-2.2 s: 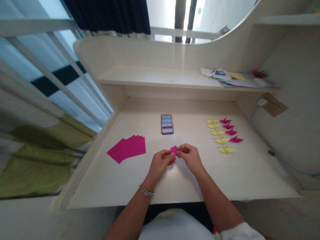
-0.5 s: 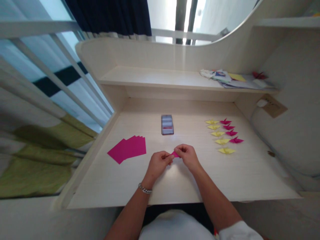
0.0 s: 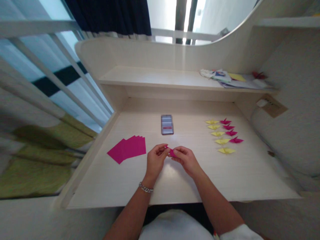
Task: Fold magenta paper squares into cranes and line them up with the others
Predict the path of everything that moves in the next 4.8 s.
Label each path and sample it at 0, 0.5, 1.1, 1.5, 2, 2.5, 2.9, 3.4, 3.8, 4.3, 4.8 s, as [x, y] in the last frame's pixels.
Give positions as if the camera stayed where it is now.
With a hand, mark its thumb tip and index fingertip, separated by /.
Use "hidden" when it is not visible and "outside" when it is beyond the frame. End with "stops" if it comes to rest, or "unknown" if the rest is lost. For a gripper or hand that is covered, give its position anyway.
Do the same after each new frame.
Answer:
folded magenta paper: [171, 153] [169, 149] [171, 152] [171, 151] [171, 153] [172, 156] [173, 157] [173, 157] [173, 157] [174, 158] [175, 159]
left hand: [170, 150]/[167, 145] [171, 153]/[169, 151] [170, 153]/[168, 150] [171, 154]/[170, 153] [171, 154]/[170, 153] [171, 154]/[170, 152] [171, 153]/[171, 152] [171, 153]/[172, 151] [172, 152]/[171, 146] [172, 153]/[170, 149] [174, 155]/[172, 151]
right hand: [174, 152]/[173, 152] [172, 159]/[171, 152] [174, 154]/[172, 152] [174, 152]/[172, 150] [171, 152]/[171, 151] [172, 151]/[171, 151] [173, 151]/[172, 151] [172, 149]/[171, 151] [173, 149]/[173, 150] [174, 149]/[177, 147] [174, 150]/[177, 147]

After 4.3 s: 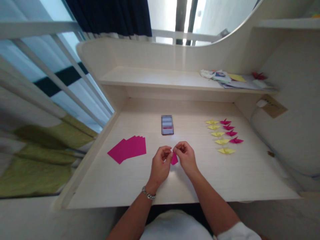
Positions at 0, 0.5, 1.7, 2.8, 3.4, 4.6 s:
right hand: [175, 149]/[177, 147] [174, 151]/[177, 147] [170, 156]/[172, 159] [176, 151]/[176, 154] [174, 154]/[174, 156] [173, 152]/[174, 156]

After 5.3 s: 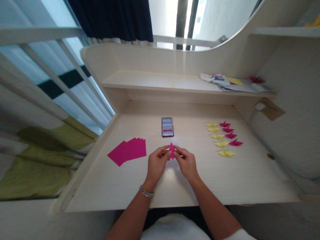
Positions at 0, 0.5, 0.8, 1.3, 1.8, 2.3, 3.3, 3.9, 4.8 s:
left hand: [172, 153]/[170, 146] [172, 153]/[171, 145] [171, 152]/[170, 146] [173, 156]/[172, 152] [173, 159]/[173, 155] [173, 157]/[172, 155] [173, 155]/[169, 149] stops
right hand: [174, 153]/[173, 146] [176, 153]/[173, 145] [174, 153]/[174, 147] [174, 156]/[174, 152] [175, 159]/[174, 155] [175, 157]/[177, 153] [175, 153]/[177, 152] [175, 152]/[172, 151] [175, 154]/[177, 151]

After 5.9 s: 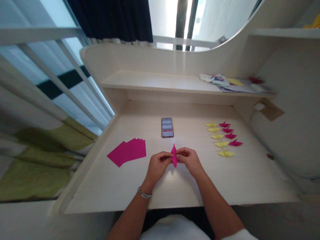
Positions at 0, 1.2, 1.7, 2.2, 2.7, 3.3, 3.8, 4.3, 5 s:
left hand: [172, 159]/[174, 157] [173, 155]/[171, 154] [172, 156]/[169, 151] [172, 155]/[171, 151] [173, 154]/[171, 150] [174, 156]/[172, 154] [173, 158]/[173, 156] stops

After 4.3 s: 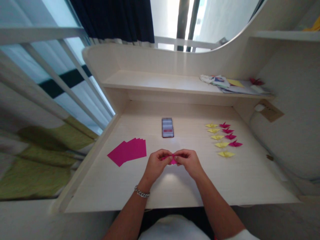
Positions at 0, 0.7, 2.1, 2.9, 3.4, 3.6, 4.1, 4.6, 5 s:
folded magenta paper: [173, 160] [173, 162] [173, 163] [172, 154] [175, 155] [175, 153] [172, 156] [173, 156] [174, 160]
left hand: [173, 158]/[173, 156] [173, 159]/[173, 157] [173, 160]/[170, 155] [175, 159]/[170, 149] [174, 156]/[169, 147] [174, 156]/[171, 151] [174, 159]/[173, 153] [174, 158]/[173, 154] [174, 160]/[173, 157]
right hand: [175, 159]/[173, 156] [175, 160]/[173, 157] [174, 160]/[174, 157] [177, 153]/[179, 148] [176, 156]/[178, 149] [177, 155]/[180, 145] [176, 156]/[173, 153] [176, 156]/[174, 154] [175, 160]/[173, 158]

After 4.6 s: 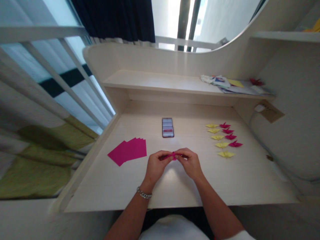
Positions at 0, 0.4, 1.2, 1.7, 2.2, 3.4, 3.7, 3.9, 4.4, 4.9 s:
folded magenta paper: [174, 156] [175, 160] [174, 162] [175, 162] [175, 162] [174, 163] [174, 162] [173, 161] [174, 156] [175, 153]
right hand: [176, 156]/[174, 154] [175, 159]/[174, 158] [175, 160]/[174, 158] [175, 161]/[174, 159] [176, 158]/[175, 158] [175, 160]/[177, 156] [177, 160]/[176, 155] [177, 158]/[176, 153] [175, 160]/[177, 149] [176, 156]/[180, 148]

